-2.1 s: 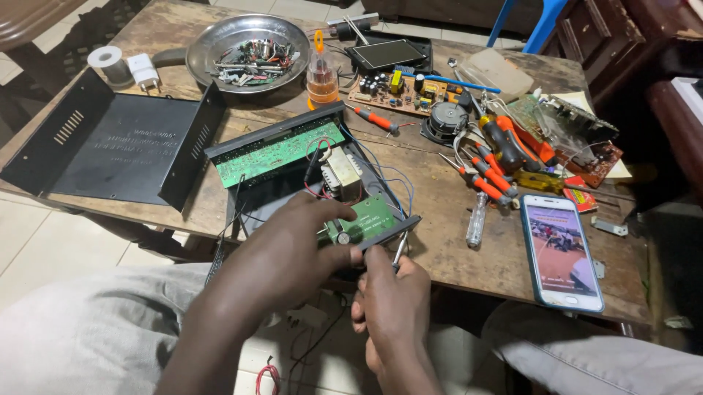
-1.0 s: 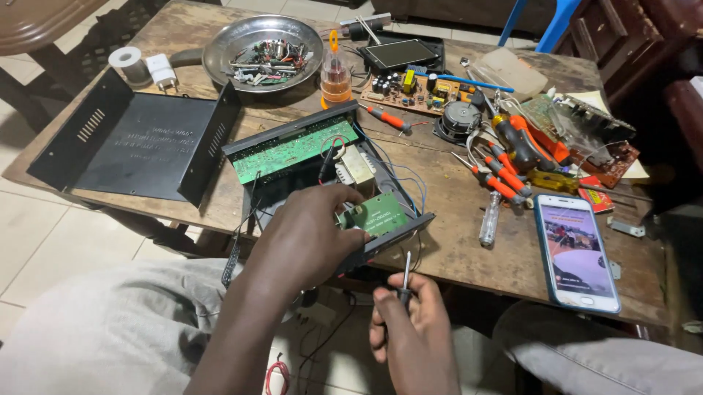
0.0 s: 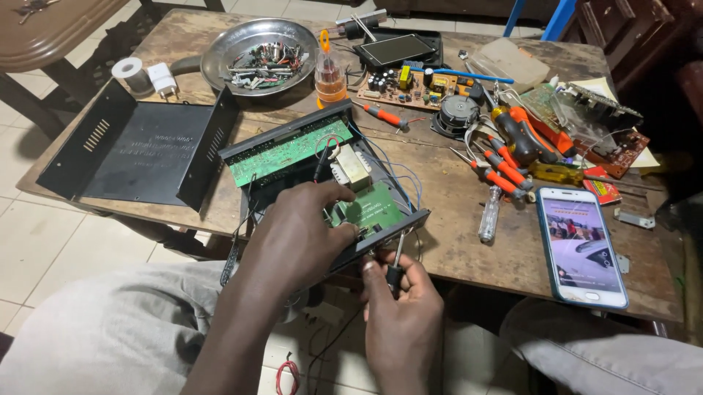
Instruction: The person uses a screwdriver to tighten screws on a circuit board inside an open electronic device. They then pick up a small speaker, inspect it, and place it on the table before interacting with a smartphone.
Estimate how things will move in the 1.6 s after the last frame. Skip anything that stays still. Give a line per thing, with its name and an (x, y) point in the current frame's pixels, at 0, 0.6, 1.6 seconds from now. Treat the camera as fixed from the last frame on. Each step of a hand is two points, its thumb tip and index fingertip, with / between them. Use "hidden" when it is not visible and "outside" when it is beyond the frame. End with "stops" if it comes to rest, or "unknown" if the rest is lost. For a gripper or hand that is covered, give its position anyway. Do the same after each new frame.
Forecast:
black-handled screwdriver: (394, 272) (397, 267) (469, 166)
right hand: (370, 263)/(378, 256) (371, 256)/(379, 256) (457, 172)/(453, 177)

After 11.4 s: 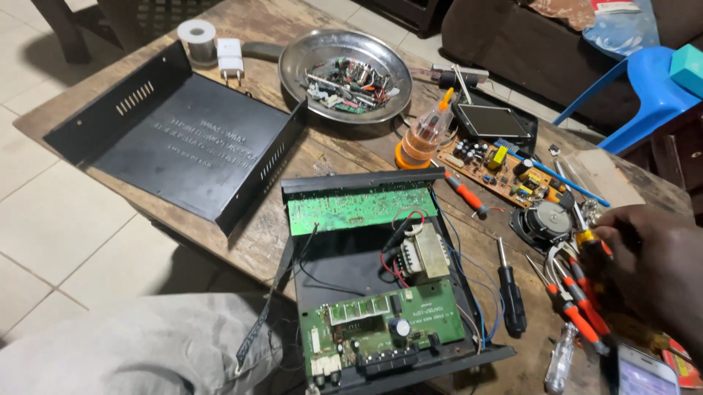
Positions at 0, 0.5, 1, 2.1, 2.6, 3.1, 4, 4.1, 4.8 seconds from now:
right hand: (606, 229)/(601, 238) (671, 331)/(663, 320) outside outside outside outside outside outside outside/(432, 393)

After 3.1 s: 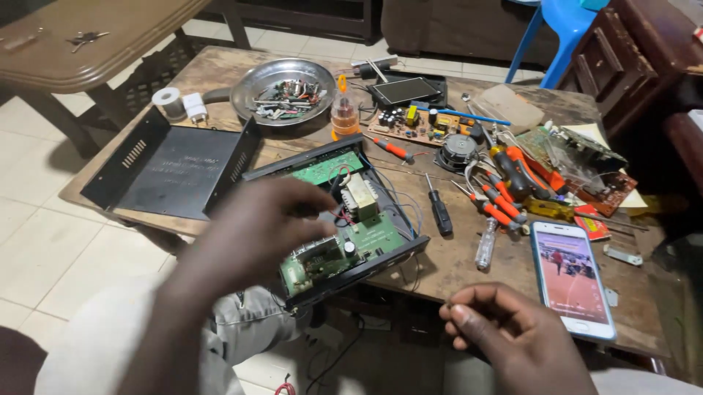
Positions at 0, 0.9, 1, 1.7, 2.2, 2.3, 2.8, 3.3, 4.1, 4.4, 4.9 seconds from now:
small dark screw: (448, 306) (372, 321) (372, 322) hidden hidden hidden hidden hidden hidden hidden hidden
left hand: (336, 235)/(333, 212) (335, 250)/(344, 238) (338, 251)/(344, 235) (358, 295)/(350, 230) (350, 293)/(353, 228) (350, 293)/(353, 229) (348, 294)/(353, 235) (345, 290)/(363, 259) (340, 290)/(366, 257) (341, 289)/(367, 254) (338, 283)/(365, 253)
right hand: (458, 313)/(450, 307) (380, 327)/(375, 325) (381, 327)/(375, 325) (379, 289)/(377, 285) (375, 281)/(374, 280) stops

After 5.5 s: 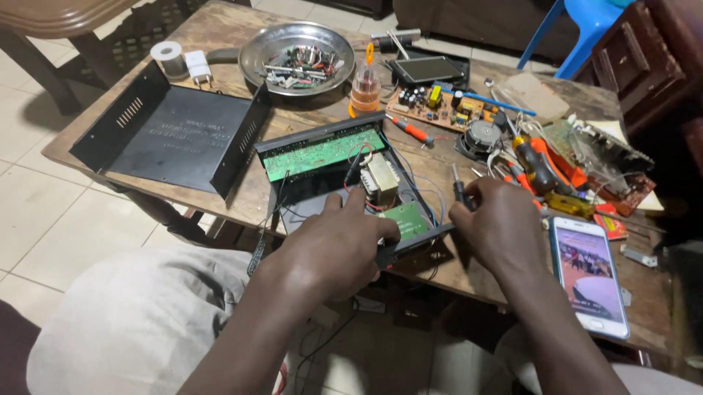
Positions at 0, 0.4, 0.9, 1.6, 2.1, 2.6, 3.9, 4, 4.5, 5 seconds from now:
black-handled screwdriver: (460, 191) (443, 312) (436, 302) (434, 303) (427, 303) (422, 309) (419, 303) (421, 299) (422, 302) (414, 295)
left hand: (359, 263)/(394, 242) (363, 269)/(385, 245) (365, 268)/(392, 243) (369, 271)/(394, 241) (370, 270)/(396, 241) (376, 266)/(394, 242) (373, 268)/(394, 238) (371, 267)/(394, 237) (370, 264)/(392, 241) (363, 258)/(391, 243)
right hand: (458, 209)/(468, 201) (462, 323)/(453, 305) (449, 308)/(442, 295) (449, 309)/(443, 296) (449, 310)/(434, 302) (413, 314)/(424, 311) (405, 298)/(416, 299) (408, 297)/(417, 300) (407, 295)/(418, 300) (406, 292)/(413, 304)

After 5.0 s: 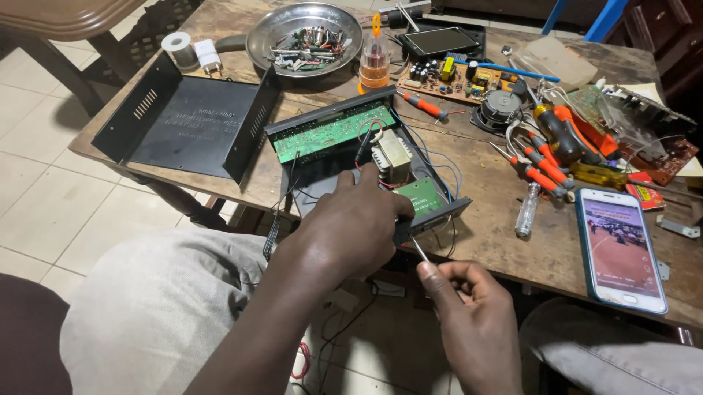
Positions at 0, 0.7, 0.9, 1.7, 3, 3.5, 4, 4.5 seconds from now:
black-handled screwdriver: (432, 271) (430, 268) (438, 275) (445, 268) (436, 257) (505, 210) (469, 186) (469, 186)
left hand: (377, 233)/(406, 219) (378, 236)/(408, 220) (376, 233)/(408, 220) (373, 228)/(414, 216) (384, 232)/(414, 218) (391, 247)/(408, 196) (348, 236)/(342, 195) (342, 241)/(334, 200)
right hand: (423, 268)/(431, 279) (434, 262)/(419, 284) (425, 270)/(437, 272) (431, 265)/(441, 258) (434, 259)/(428, 249) (493, 212)/(503, 188) (522, 143)/(522, 135) (504, 120)/(516, 118)

